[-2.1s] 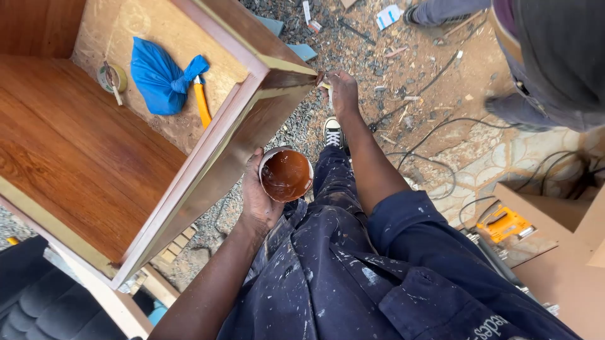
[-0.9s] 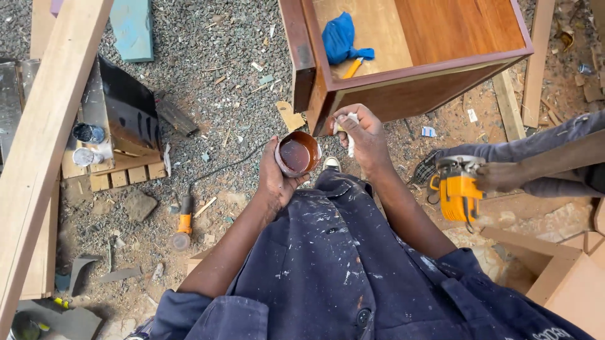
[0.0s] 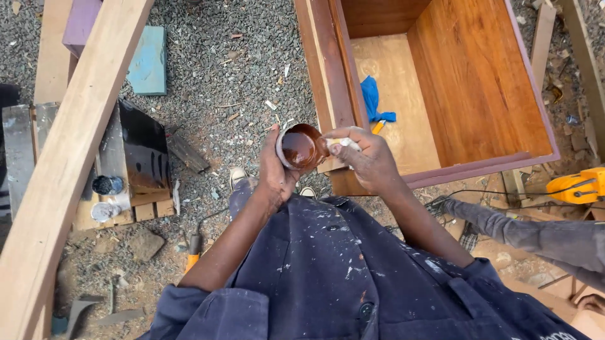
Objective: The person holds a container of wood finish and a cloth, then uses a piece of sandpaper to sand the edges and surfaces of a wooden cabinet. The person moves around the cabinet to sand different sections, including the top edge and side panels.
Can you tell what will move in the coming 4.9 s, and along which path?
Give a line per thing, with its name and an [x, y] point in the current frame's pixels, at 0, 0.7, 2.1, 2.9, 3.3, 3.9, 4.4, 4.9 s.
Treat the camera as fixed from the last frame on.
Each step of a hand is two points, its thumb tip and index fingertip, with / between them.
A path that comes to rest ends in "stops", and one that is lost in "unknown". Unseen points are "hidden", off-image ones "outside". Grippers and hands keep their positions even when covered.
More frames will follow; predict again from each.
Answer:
small round container of brown wood finish: [302, 147] [272, 84] [277, 64] [355, 53] [351, 48] outside [324, 10] [321, 26]
stained white cloth applicator: [340, 144] [253, 62] [266, 54] [370, 62] [355, 21] [322, 15] [310, 17] [321, 10]
left hand: [275, 125]/[294, 133] [259, 50]/[274, 65] [271, 25]/[281, 49] [368, 13]/[365, 43] [366, 12]/[359, 41] outside outside/[339, 10] outside/[340, 25]
right hand: [327, 144]/[325, 132] [260, 62]/[255, 56] [270, 50]/[267, 46] [374, 59]/[371, 59] [350, 18]/[353, 15] [331, 6]/[334, 10] [319, 11]/[322, 13] [324, 4]/[327, 9]

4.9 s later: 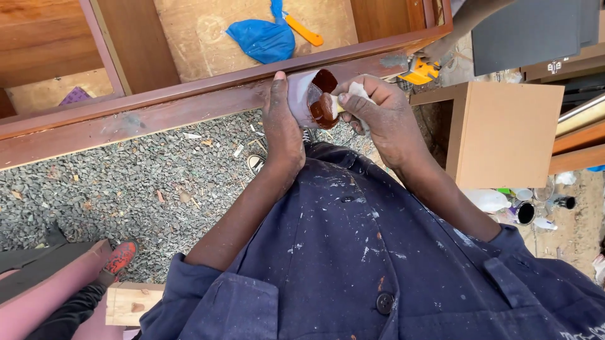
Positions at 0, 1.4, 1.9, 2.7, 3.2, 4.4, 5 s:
small round container of brown wood finish: [313, 99] [286, 84] [279, 89] [180, 50] [179, 8] [205, 54] [191, 77]
stained white cloth applicator: [346, 101] [336, 112] [329, 116] [290, 17] outside [185, 28] [189, 51]
left hand: [280, 71]/[291, 74] [245, 72]/[260, 69] [236, 78]/[250, 74] [137, 45]/[179, 33] [138, 14]/[173, 5] [108, 8]/[124, 10] [91, 17]/[108, 17]
right hand: [342, 98]/[335, 93] [337, 118]/[328, 110] [332, 114]/[325, 107] [298, 20]/[288, 33] [195, 43]/outside [213, 67]/[196, 46] [206, 68]/[197, 62]

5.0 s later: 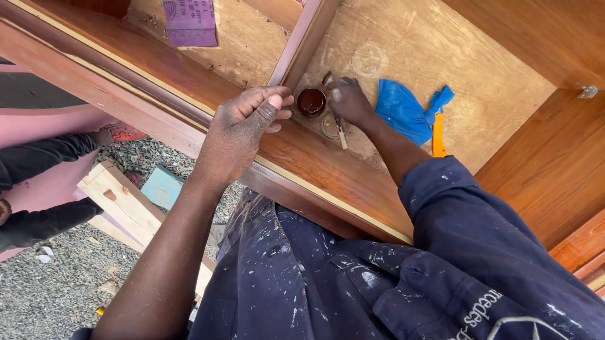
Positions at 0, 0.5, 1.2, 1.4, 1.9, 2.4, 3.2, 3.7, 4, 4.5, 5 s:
stained white cloth applicator: [329, 81] [323, 78] [310, 76] [310, 76] [306, 79] stops
purple-backed sandpaper sheet: [190, 22] [190, 22] [190, 22] [190, 22] [190, 22] [190, 22] [190, 22] [183, 18] [172, 9] [150, 2] outside
left hand: [277, 96]/[292, 91] [274, 89]/[289, 85] [230, 76]/[246, 73] [223, 74]/[240, 71] [183, 76]/[198, 72] [10, 34]/[17, 10] outside outside outside outside outside
right hand: [328, 103]/[326, 86] [326, 80]/[322, 75] [314, 79]/[305, 70] [316, 75]/[306, 63] [334, 80]/[326, 72] [212, 98]/[226, 98] [210, 46]/[215, 43] [174, 27]/[186, 22] [161, 15]/[169, 6] [163, 9]/outside outside

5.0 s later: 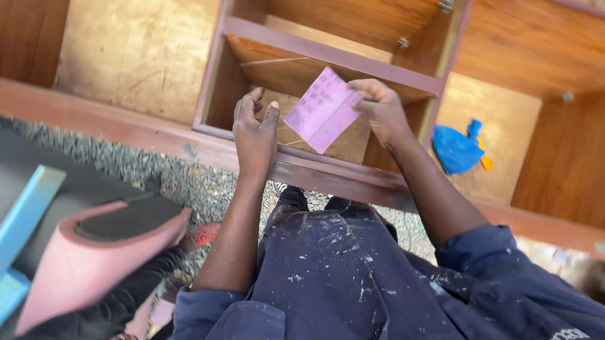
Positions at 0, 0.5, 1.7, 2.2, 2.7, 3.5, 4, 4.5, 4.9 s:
purple-backed sandpaper sheet: [323, 110] [426, 213] [515, 324] [516, 301] [515, 286] [552, 279] [535, 284] [603, 278] [597, 267]
left hand: [273, 105]/[261, 89] [424, 198]/[413, 189] [515, 336]/[517, 317] [516, 311]/[522, 300] [533, 294]/[529, 280] [553, 286]/[563, 263] [581, 285]/[556, 275] [551, 282]/[537, 252] [508, 268]/[517, 237]
right hand: [350, 106]/[349, 81] [454, 230]/[459, 208] [529, 326]/[527, 321] [533, 323]/[538, 315] [527, 294]/[527, 283] [575, 298]/[585, 289] [527, 286]/[541, 275] [597, 296]/outside [586, 279]/[594, 254]

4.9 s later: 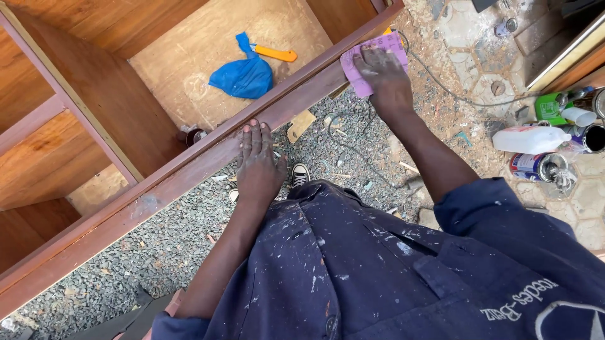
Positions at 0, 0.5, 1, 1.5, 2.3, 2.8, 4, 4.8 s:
purple-backed sandpaper sheet: [374, 63] [338, 87] [347, 77] [365, 68] [380, 60] [334, 86] [369, 79] [366, 80]
left hand: [287, 154]/[263, 124] [285, 152]/[260, 121] [284, 151]/[260, 121] [286, 152]/[259, 121] [288, 159]/[262, 125] [289, 157]/[262, 125] [306, 137]/[293, 99] [303, 144]/[291, 101]
right hand: [378, 84]/[353, 58] [341, 108]/[330, 106] [355, 97]/[344, 102] [373, 88]/[351, 73] [389, 76]/[391, 48] [315, 103]/[325, 84] [361, 48]/[364, 55] [355, 54]/[379, 53]

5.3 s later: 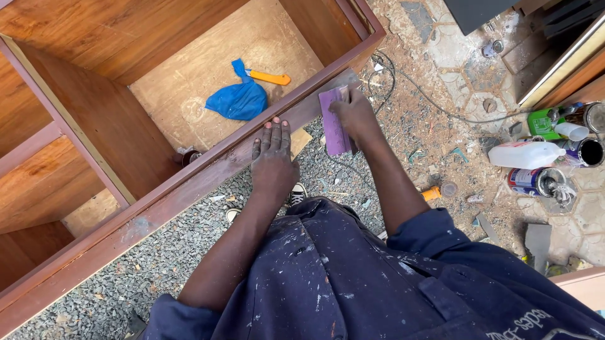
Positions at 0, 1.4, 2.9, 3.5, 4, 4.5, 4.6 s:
purple-backed sandpaper sheet: [336, 121] [339, 111] [349, 101] [375, 102] [396, 72] [393, 82] [389, 88]
right hand: [325, 112]/[332, 101] [337, 85]/[340, 90] [350, 69]/[355, 77] [377, 72]/[382, 82] [395, 72]/[394, 66] [413, 66]/[401, 74] [386, 68]/[392, 69]

